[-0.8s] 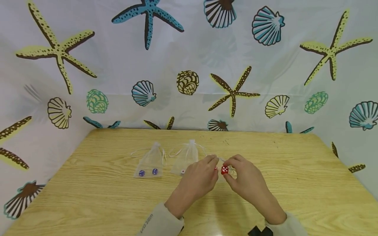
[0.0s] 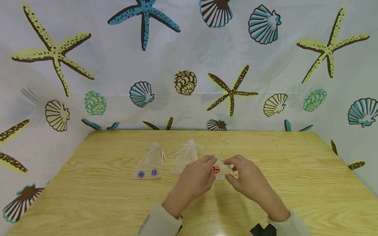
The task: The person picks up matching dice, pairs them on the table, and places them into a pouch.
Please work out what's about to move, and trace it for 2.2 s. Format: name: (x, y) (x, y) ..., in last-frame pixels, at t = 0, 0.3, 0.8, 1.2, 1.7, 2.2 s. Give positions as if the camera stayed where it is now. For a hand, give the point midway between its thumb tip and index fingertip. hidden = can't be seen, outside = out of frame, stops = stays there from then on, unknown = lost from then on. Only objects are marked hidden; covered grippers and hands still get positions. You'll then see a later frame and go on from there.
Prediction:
left hand: (202, 160) (203, 160) (201, 159) (200, 157) (195, 153) (191, 159)
right hand: (211, 165) (212, 165) (215, 160) (216, 157) (219, 155) (222, 157)

